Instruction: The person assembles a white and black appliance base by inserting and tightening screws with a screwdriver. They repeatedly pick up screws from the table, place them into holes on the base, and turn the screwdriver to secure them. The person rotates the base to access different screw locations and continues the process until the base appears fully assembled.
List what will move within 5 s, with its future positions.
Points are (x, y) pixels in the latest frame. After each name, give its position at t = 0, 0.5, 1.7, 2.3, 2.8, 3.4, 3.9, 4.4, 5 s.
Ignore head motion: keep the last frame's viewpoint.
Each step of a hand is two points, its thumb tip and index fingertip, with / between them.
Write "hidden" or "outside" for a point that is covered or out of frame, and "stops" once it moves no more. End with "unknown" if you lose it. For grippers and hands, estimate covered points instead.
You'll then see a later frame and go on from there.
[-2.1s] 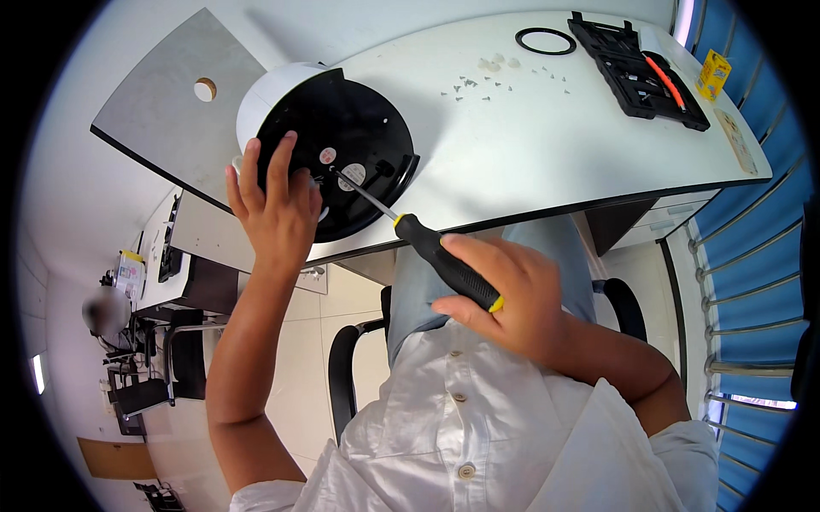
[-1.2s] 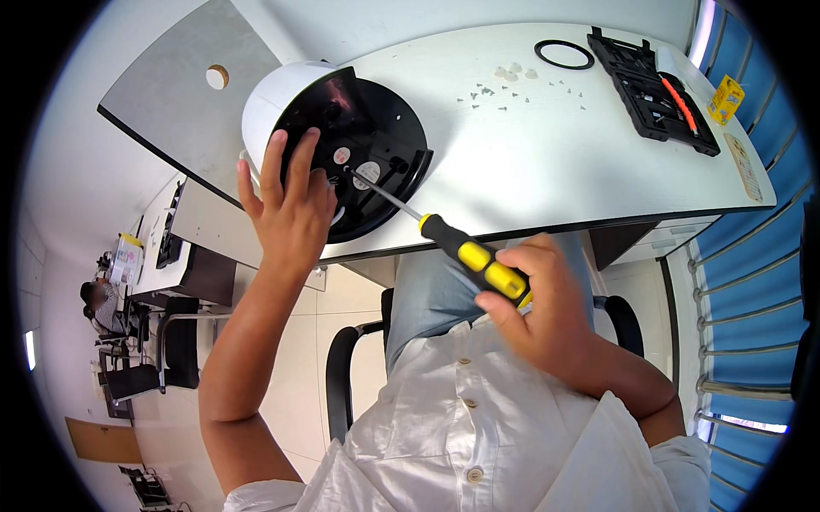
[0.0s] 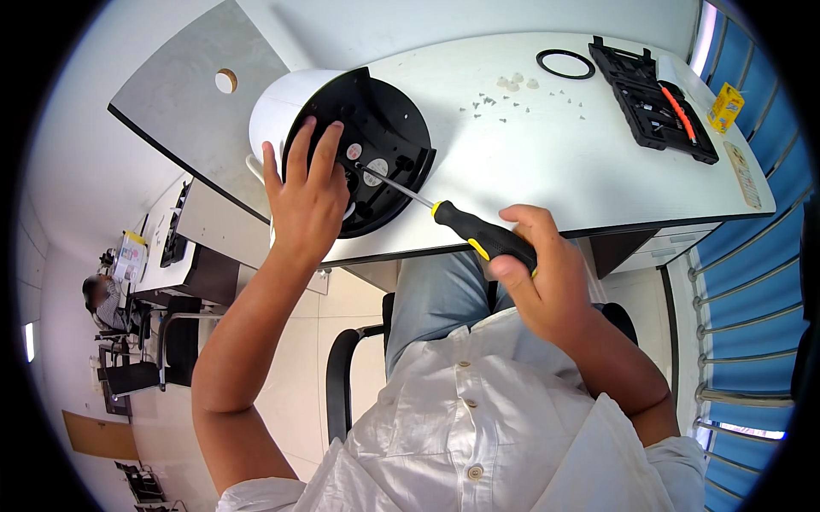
black and yellow screwdriver: (448, 215) (452, 208) (449, 213) (450, 208) (455, 206) (443, 219) (433, 225) stops
left hand: (331, 171)/(335, 150) (334, 170)/(335, 163) (334, 170)/(337, 160) (334, 182)/(328, 185) (329, 174)/(329, 182) (317, 185)/(321, 175) (314, 184)/(319, 175) (319, 178)/(323, 181) (322, 180)/(324, 182)
right hand: (484, 274)/(507, 221) (488, 264)/(514, 212) (491, 273)/(506, 212) (487, 264)/(500, 205) (484, 258)/(500, 204) (465, 278)/(476, 232) (461, 286)/(464, 240) (450, 289)/(466, 235) (453, 289)/(467, 238)

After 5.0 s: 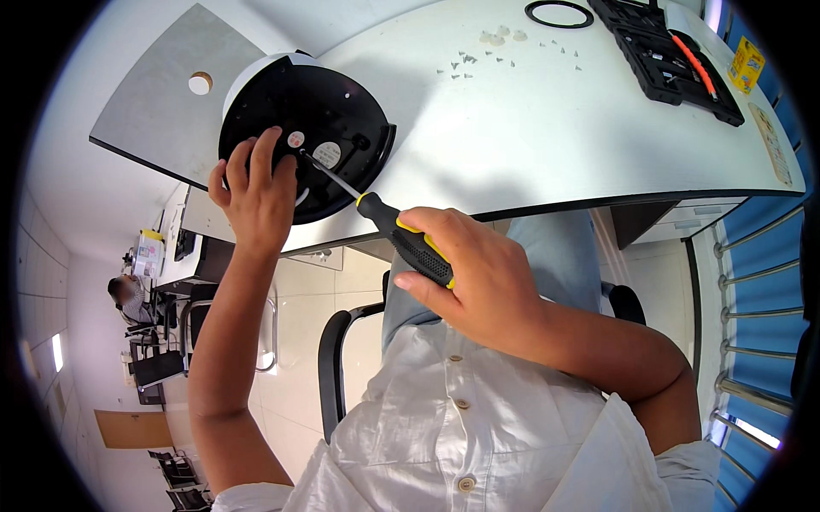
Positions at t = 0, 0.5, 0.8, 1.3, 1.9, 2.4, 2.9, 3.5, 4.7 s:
white and black appliance body: (306, 136) (310, 133) (309, 135) (308, 135) (308, 133) (308, 130) (313, 132) (327, 108) (328, 98)
black and yellow screwdriver: (377, 210) (381, 204) (377, 209) (380, 202) (380, 197) (383, 182) (398, 188) (419, 134) (435, 111)
left hand: (285, 167)/(286, 170) (284, 177)/(273, 182) (283, 174)/(277, 175) (281, 173)/(280, 174) (283, 172)/(281, 174) (240, 137)/(240, 124) (253, 67)/(277, 55) (286, 40)/(307, 36) (316, 34)/(328, 30)
right hand: (403, 279)/(412, 221) (410, 270)/(419, 215) (411, 279)/(411, 221) (423, 273)/(434, 207) (419, 267)/(426, 213) (431, 243)/(424, 209) (445, 251)/(448, 197) (462, 186)/(480, 138) (497, 157)/(493, 109)

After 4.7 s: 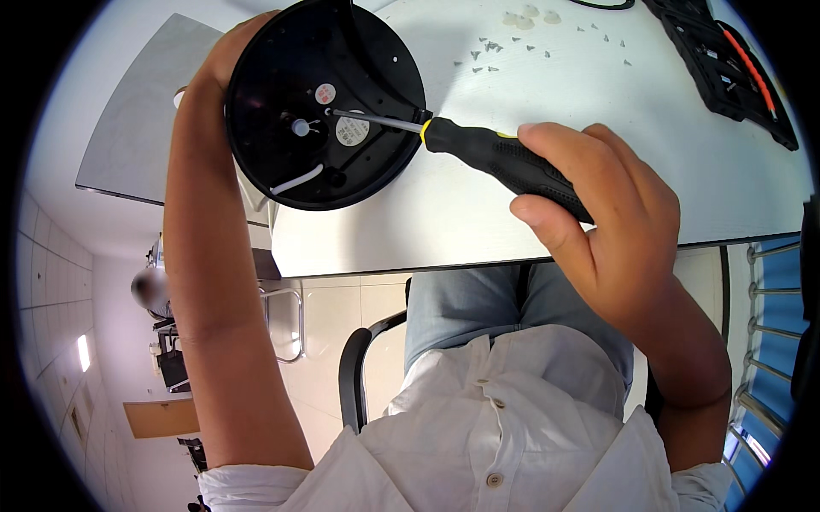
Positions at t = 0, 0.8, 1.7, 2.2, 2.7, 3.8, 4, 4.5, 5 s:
white and black appliance body: (325, 104) (338, 97) (306, 136) (299, 153) (253, 142) (231, 203) (249, 175) (267, 173) (260, 162)
black and yellow screwdriver: (451, 137) (442, 146) (605, 125) (561, 135) stops
left hand: (299, 32)/(316, 24) (298, 25)/(316, 21) (204, 149)/(216, 76) (224, 192)/(217, 112) (163, 224)/(149, 161) (203, 294)/(208, 254) (205, 304)/(218, 251) (291, 265)/(287, 228) (282, 258)/(276, 222)
right hand: (535, 205)/(533, 142) (521, 215)/(526, 156) (660, 165)/(652, 122) (418, 156)/(462, 102) (351, 131)/(373, 43) (229, 195)/(215, 93) (235, 179)/(233, 80) (225, 203)/(203, 181) (227, 221)/(212, 220)

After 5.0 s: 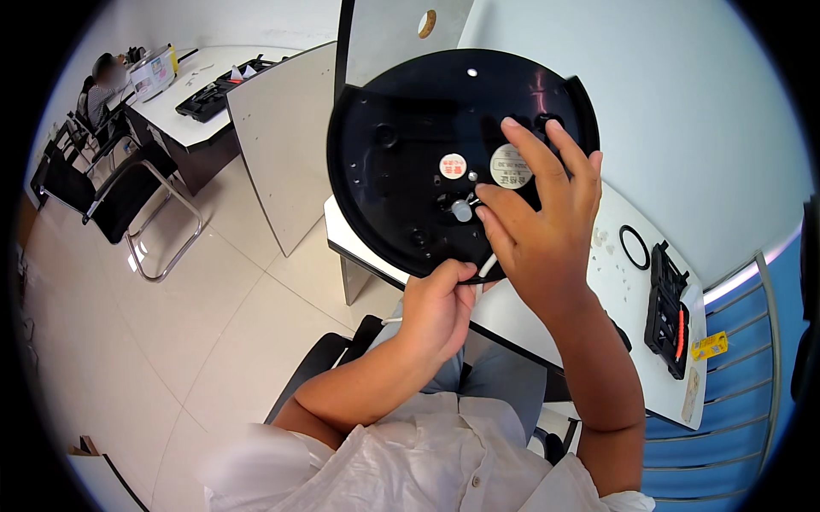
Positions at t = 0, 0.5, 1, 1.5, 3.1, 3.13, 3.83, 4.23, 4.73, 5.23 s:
white and black appliance body: (463, 166) (468, 166) (468, 166) (486, 169) (486, 171) (485, 172) (475, 170) (474, 171) (471, 168) (483, 182)
left hand: (466, 264)/(472, 233) (472, 265)/(473, 236) (468, 268)/(477, 238) (466, 270)/(473, 236) (473, 268)/(477, 255) (472, 269)/(477, 256) (465, 265)/(469, 250) (461, 264)/(465, 251) (455, 254)/(458, 238) (465, 275)/(470, 240)
right hand: (491, 208)/(490, 195) (488, 204)/(498, 207) (484, 207)/(491, 211) (492, 205)/(494, 206) (490, 224)/(493, 215) (488, 224)/(492, 215) (479, 225)/(478, 213) (479, 221)/(482, 215) (486, 230)/(484, 196) (527, 254)/(560, 211)

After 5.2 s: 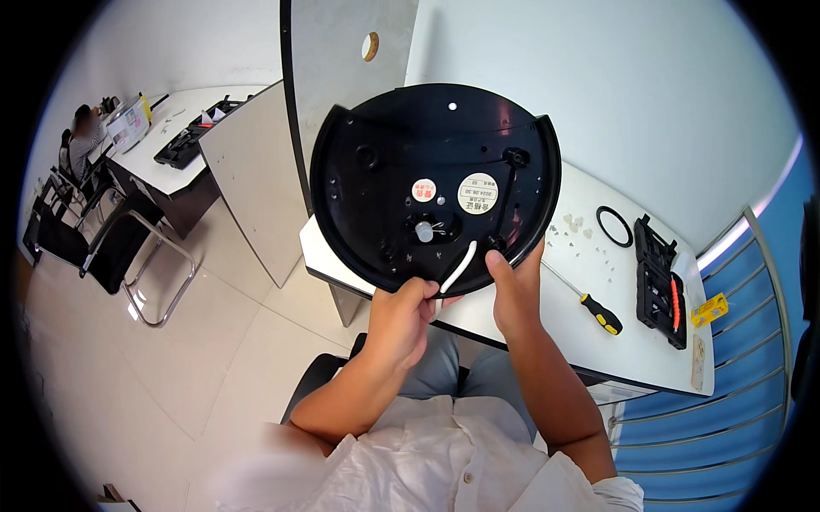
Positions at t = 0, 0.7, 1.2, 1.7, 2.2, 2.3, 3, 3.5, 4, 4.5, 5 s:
white and black appliance body: (436, 191) (468, 204) (454, 195) (455, 183) (465, 183) (458, 184) (436, 180) (410, 191) (435, 210) (386, 197) (386, 197)
black and yellow screwdriver: (587, 301) (587, 301) (587, 301) (587, 301) (587, 301) (587, 301) (587, 301) (587, 301) (586, 301) (635, 319) (626, 341)
left hand: (431, 282)/(433, 248) (452, 274)/(384, 226) (455, 254)/(379, 159) (452, 217)/(422, 117) (446, 214)/(468, 118) (439, 214)/(463, 122) (404, 211)/(323, 123) (333, 212)/(319, 183) (357, 228)/(340, 180) (576, 316)/(603, 307) (543, 239)/(541, 237)
right hand: (488, 253)/(520, 205) (501, 267)/(541, 237) (502, 252)/(540, 226) (502, 240)/(541, 216) (507, 241)/(541, 218) (499, 243)/(533, 218) (494, 232)/(540, 210) (582, 292)/(592, 264) (598, 320)/(604, 309) (641, 343)/(642, 334) (631, 366)/(634, 353)

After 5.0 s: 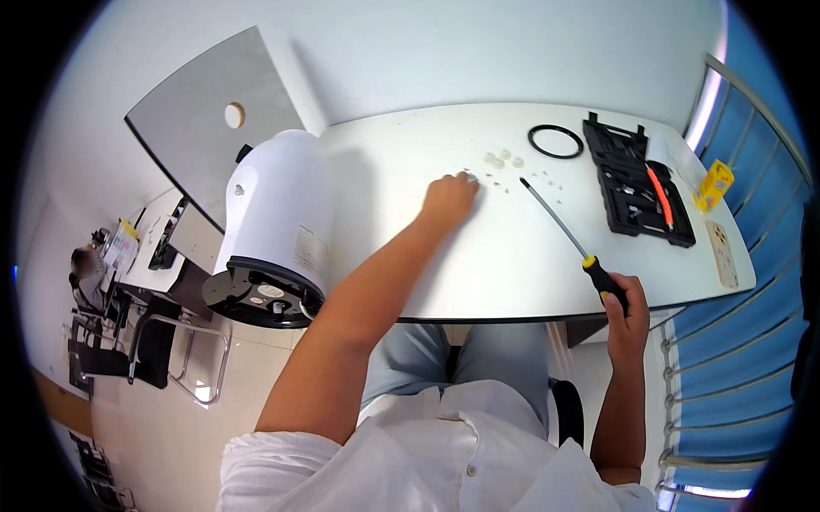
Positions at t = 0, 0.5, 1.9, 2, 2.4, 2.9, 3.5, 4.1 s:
white and black appliance body: (273, 233) (273, 233) (273, 233) (273, 233) (273, 233) (273, 233) (273, 233) (300, 244)
black and yellow screwdriver: (592, 266) (589, 265) (563, 283) (562, 283) (581, 279) (547, 225) (316, 197) (400, 203)
small silver screw: hidden (508, 180) (507, 176) (507, 175) (554, 157) outside (252, 46) (388, 79)
left hand: (467, 193)/(467, 192) (501, 181)/(503, 186) (501, 176)/(512, 184) (503, 177)/(514, 184) (509, 186)/(532, 184) (573, 295)/(582, 295) (259, 335)/(271, 329) (249, 294)/(245, 277)
right hand: (608, 295)/(608, 278) (605, 291)/(604, 280) (580, 308)/(570, 298) (579, 309)/(569, 299) (592, 306)/(583, 293) (531, 294)/(530, 248) (325, 251)/(325, 224) (408, 238)/(393, 225)

